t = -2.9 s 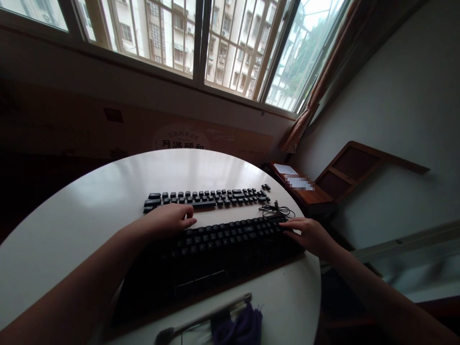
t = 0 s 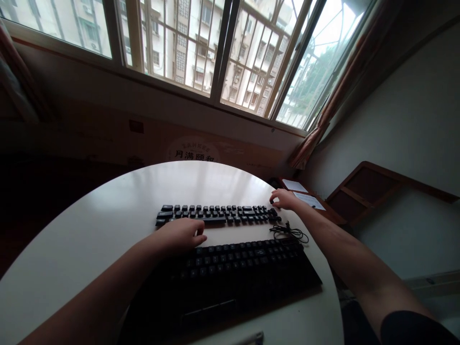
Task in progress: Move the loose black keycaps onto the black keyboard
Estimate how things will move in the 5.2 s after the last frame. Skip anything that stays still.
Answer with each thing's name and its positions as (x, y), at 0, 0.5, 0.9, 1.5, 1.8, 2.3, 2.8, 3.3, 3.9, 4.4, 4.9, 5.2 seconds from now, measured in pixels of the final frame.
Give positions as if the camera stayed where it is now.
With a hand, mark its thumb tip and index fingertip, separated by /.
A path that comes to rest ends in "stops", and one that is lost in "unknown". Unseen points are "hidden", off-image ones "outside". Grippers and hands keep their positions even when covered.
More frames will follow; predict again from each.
small black keycap: (274, 200) (302, 230) (302, 247) (300, 246) (300, 247) hidden hidden hidden hidden hidden hidden hidden
oblong black keycap: (280, 205) (280, 205) (280, 205) (280, 205) (280, 205) (280, 205) (280, 205) (280, 205) (293, 210) (320, 251) (310, 250) (308, 252)
right hand: (271, 201)/(270, 196) (304, 231)/(296, 225) (308, 255)/(298, 248) (307, 255)/(295, 246) (307, 255)/(297, 248) (329, 275)/(296, 246) (321, 251)/(307, 222) (282, 202)/(283, 199) (292, 213)/(293, 210) (320, 254)/(318, 251) (311, 253)/(309, 250) (309, 254)/(308, 251)

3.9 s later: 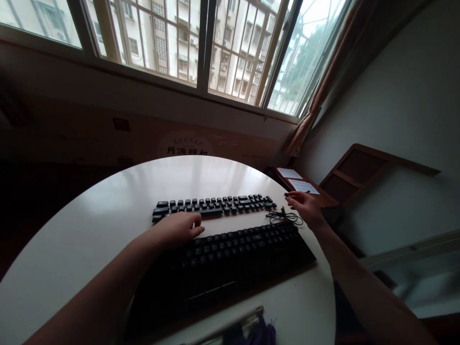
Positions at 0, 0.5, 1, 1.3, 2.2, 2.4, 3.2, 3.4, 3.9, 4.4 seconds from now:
oblong black keycap: (287, 196) (313, 231) (303, 231) (301, 232) (301, 235) (301, 233) (301, 233) (299, 233) stops
right hand: (286, 198)/(287, 196) (313, 233)/(312, 231) (304, 233)/(303, 231) (303, 235)/(302, 232) (305, 239)/(300, 233) stops

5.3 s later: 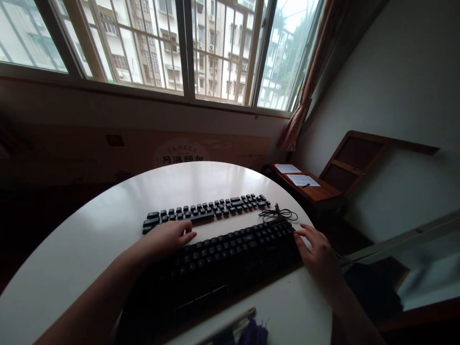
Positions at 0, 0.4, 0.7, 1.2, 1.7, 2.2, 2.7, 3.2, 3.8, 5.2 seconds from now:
wide black keycap: (153, 216) (153, 216) (153, 216) (153, 216) (153, 216) (153, 216) (153, 216) (150, 223) (145, 222) (119, 316)
left hand: (196, 234)/(189, 239) (198, 233)/(189, 239) (198, 237)/(188, 240) (198, 239)/(189, 240) (176, 215)/(169, 226) (141, 219)/(151, 216) (144, 221)/(152, 218) (151, 218)/(151, 215) (143, 217)/(147, 216) (115, 327)/(127, 313)
right hand: (298, 236)/(296, 232) (299, 236)/(295, 226) (287, 241)/(286, 222) (283, 248)/(280, 225) (295, 245)/(295, 221) (252, 198)/(245, 195) (238, 216)/(231, 214) (238, 217)/(231, 215) (238, 218)/(231, 216) (228, 243)/(213, 240)

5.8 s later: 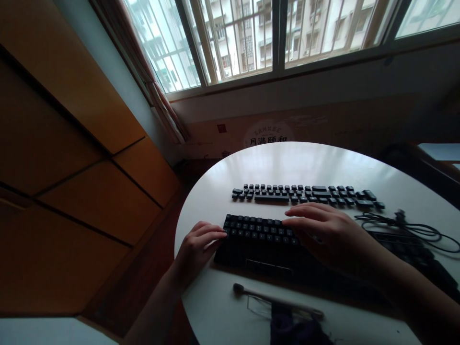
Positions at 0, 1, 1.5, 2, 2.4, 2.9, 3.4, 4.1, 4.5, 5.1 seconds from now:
left hand: (221, 240)/(227, 237) (221, 241)/(228, 237) (220, 242)/(228, 238) (220, 241)/(227, 238) (220, 242)/(228, 239) (219, 241)/(225, 238) (219, 239)/(220, 230) (222, 243)/(228, 240) (223, 244)/(228, 241) (222, 236)/(224, 223)

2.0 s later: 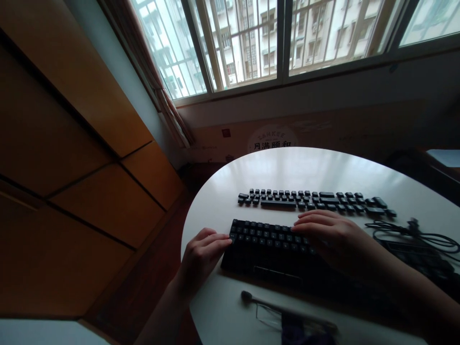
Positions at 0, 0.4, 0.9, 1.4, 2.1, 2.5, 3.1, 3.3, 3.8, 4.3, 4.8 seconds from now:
left hand: (226, 245)/(234, 241) (226, 246)/(234, 243) (225, 245)/(231, 242) (225, 243)/(227, 234) (228, 247)/(234, 244) (230, 248)/(234, 245) (228, 240)/(230, 227) (232, 242)/(233, 225) (230, 206)/(229, 207) (246, 180)/(248, 184) (249, 184)/(251, 189)

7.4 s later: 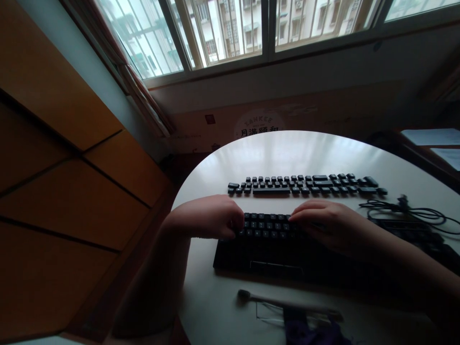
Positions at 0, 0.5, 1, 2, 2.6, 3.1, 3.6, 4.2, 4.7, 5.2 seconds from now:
small black keycap: (239, 230) (249, 225) (258, 220) (233, 237) (233, 241) (233, 239) (233, 239) (234, 240) (235, 237) (232, 241)
left hand: (230, 233)/(241, 239) (234, 237)/(244, 234) (254, 238)/(260, 223) (221, 168)/(217, 176) stops
right hand: (303, 226)/(288, 225) (300, 228)/(287, 231) (258, 236)/(255, 235) (241, 244)/(232, 241) (236, 245)/(233, 250) (235, 244)/(230, 246) (234, 247)/(231, 247) (235, 247)/(233, 251) (237, 243)/(234, 240) (232, 247)/(231, 252)

